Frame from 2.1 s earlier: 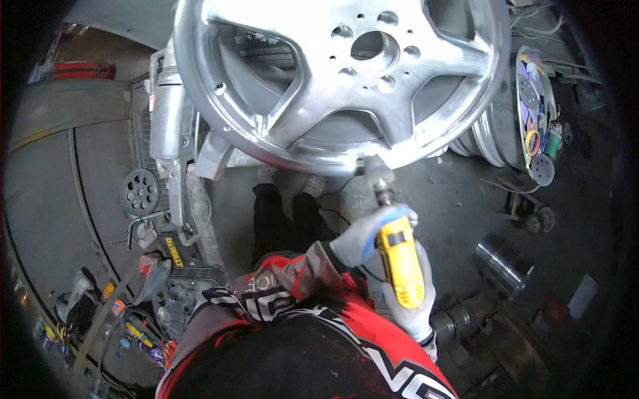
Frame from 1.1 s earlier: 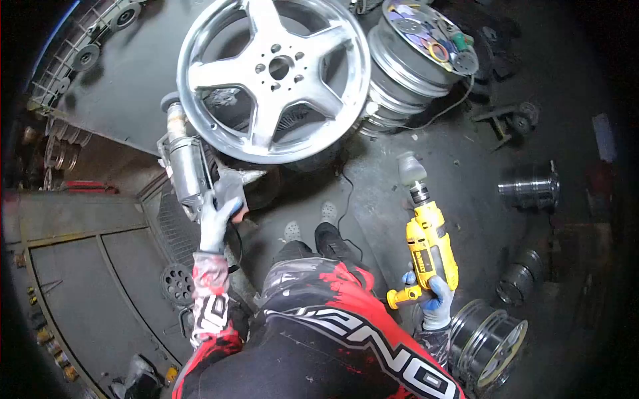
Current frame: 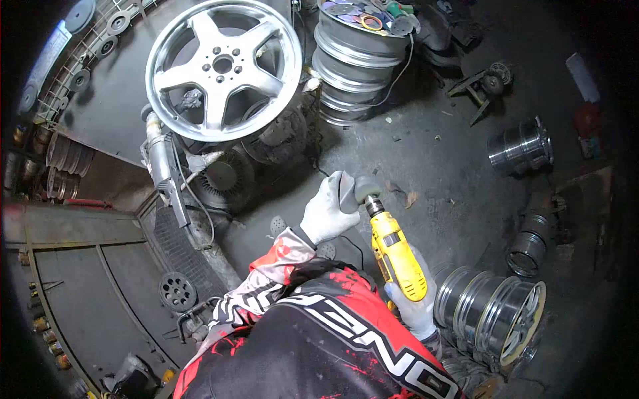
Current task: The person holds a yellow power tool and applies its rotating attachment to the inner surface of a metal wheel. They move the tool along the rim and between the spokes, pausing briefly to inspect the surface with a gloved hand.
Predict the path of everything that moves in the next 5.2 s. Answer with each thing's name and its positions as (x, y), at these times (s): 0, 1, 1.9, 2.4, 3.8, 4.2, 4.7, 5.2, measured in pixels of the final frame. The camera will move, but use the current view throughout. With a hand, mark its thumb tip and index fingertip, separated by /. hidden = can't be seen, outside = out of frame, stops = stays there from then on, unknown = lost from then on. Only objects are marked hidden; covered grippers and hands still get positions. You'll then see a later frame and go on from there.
yellow power drill with polishing cone: (393, 249) (399, 270) (397, 264) (398, 267) (400, 267) (400, 271) (401, 268) (402, 264)
folded gray sandpaper piece: (346, 190) (354, 202) (357, 212) (356, 208) (360, 210) (358, 203) (361, 210) (360, 204)
left hand: (354, 209)/(338, 168) (356, 224)/(348, 179) (373, 229)/(348, 192) (370, 227)/(348, 188) (365, 230)/(351, 189) (360, 223)/(353, 181) (366, 230)/(353, 188) (364, 225)/(352, 182)
right hand: (390, 283)/(409, 245) (393, 302)/(414, 265) (392, 294)/(414, 259) (393, 298)/(415, 263) stops

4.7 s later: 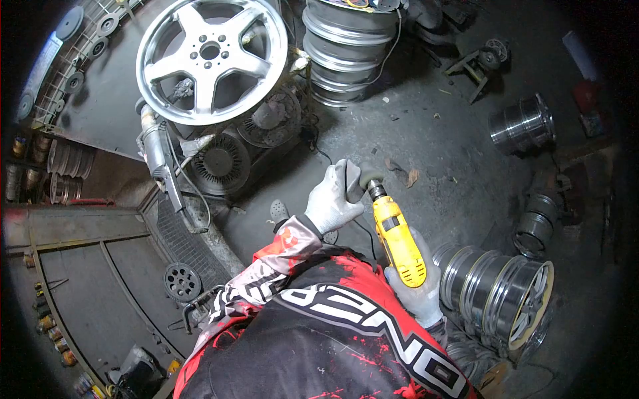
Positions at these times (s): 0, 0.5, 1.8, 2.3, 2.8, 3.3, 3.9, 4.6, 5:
yellow power drill with polishing cone: (395, 237) (396, 234) (391, 232) (397, 220) (384, 130) (337, 87) (327, 73) (311, 84) (281, 87)
folded gray sandpaper piece: (352, 181) (351, 174) (343, 172) (214, 181) (182, 139) stops
left hand: (357, 201)/(342, 157) (356, 196)/(341, 151) (347, 192)/(332, 149) (213, 165)/(210, 164) (192, 144)/(175, 143) (193, 145)/(176, 144) (174, 144)/(156, 143) (293, 71)/(314, 71) (274, 77)/(285, 75)

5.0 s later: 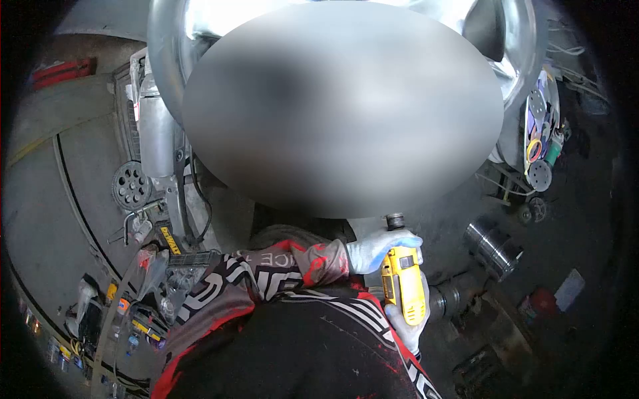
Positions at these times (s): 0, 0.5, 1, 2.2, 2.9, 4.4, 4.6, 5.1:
yellow power drill with polishing cone: (404, 277) (403, 247) (408, 239) (385, 230) (397, 226) (378, 229) (391, 227) (391, 229)
left hand: (412, 240)/(420, 249) (402, 199)/(416, 217) (410, 197)/(417, 209) (378, 187)/(396, 206) (395, 184)/(412, 205) (373, 188)/(391, 209) (389, 186)/(407, 209) (387, 185)/(405, 207)
right hand: (388, 306)/(415, 269) (390, 277)/(417, 238) (394, 269)/(421, 231) (375, 261)/(405, 221) (387, 255)/(417, 217) (368, 258)/(398, 221) (379, 255)/(412, 221) (379, 257)/(409, 221)

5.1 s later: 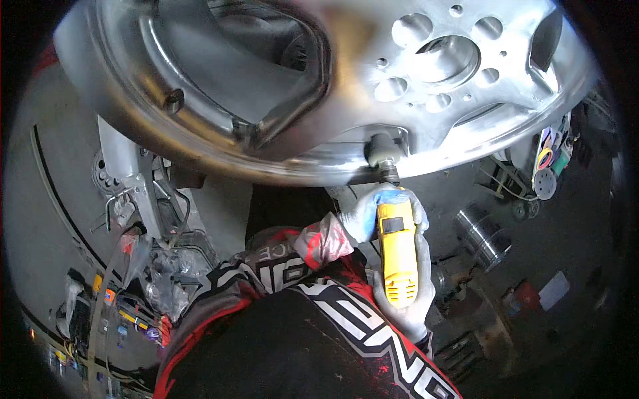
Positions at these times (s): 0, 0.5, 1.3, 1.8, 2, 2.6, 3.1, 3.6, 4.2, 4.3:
yellow power drill with polishing cone: (396, 242) (396, 240) (371, 243) (357, 244) (353, 245) (391, 241) (357, 248) (403, 239) stops
left hand: (397, 192)/(414, 217) (394, 182)/(413, 211) (361, 184)/(388, 210) (346, 188)/(373, 213) (342, 186)/(369, 214) (391, 186)/(407, 214) (345, 195)/(373, 218) (409, 187)/(420, 211) (403, 193)/(415, 216) (405, 193)/(416, 215)
right hand: (380, 272)/(418, 234) (381, 275)/(420, 230) (359, 279)/(398, 232) (345, 283)/(384, 233) (341, 281)/(380, 233) (374, 276)/(411, 234) (348, 280)/(387, 236) (385, 269)/(425, 232) stops

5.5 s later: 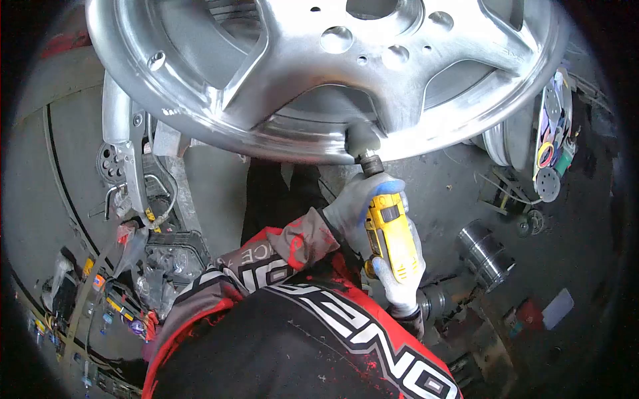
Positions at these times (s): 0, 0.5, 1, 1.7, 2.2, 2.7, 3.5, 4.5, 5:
yellow power drill with polishing cone: (390, 227) (395, 224) (375, 226) (393, 224) (344, 233) (363, 224) (384, 224) (363, 225) (315, 228)
left hand: (397, 179)/(400, 189) (398, 175)/(405, 180) (370, 175)/(385, 195) (395, 174)/(404, 192) (339, 177)/(357, 197) (367, 173)/(380, 198) (386, 173)/(400, 200) (369, 175)/(383, 200) (317, 173)/(338, 198)
right hand: (375, 259)/(405, 221) (384, 256)/(406, 219) (365, 260)/(388, 217) (376, 256)/(405, 217) (329, 264)/(364, 221) (345, 258)/(381, 217) (361, 256)/(406, 218) (342, 258)/(385, 223) (300, 263)/(345, 219)

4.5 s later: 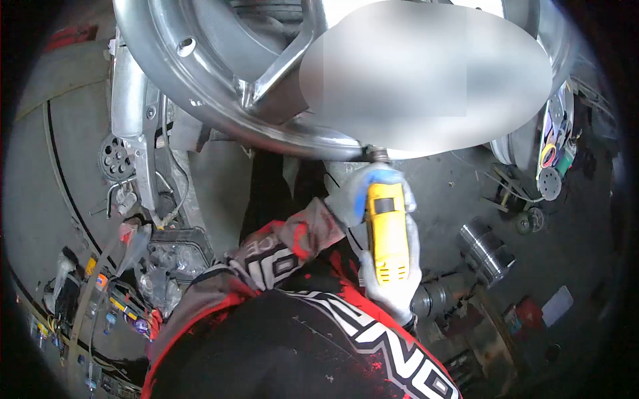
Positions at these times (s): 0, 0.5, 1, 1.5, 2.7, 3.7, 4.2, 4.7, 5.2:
yellow power drill with polishing cone: (386, 221) (342, 224) (316, 225) (308, 228) (361, 214) (392, 206) (373, 204) (400, 215) (380, 205)
left hand: (393, 173)/(404, 197) (346, 170)/(365, 195) (319, 165)/(339, 197) (316, 164)/(333, 192) (352, 149)/(371, 170) (375, 142)/(397, 156) (351, 143)/(377, 153) (401, 153)/(420, 184) (386, 147)/(408, 184)
right hand: (366, 253)/(406, 219) (327, 259)/(372, 216) (292, 258)/(345, 221) (277, 263)/(329, 227) (344, 258)/(384, 207) (383, 250)/(416, 197) (367, 251)/(402, 191) (381, 252)/(424, 210) (362, 247)/(410, 214)

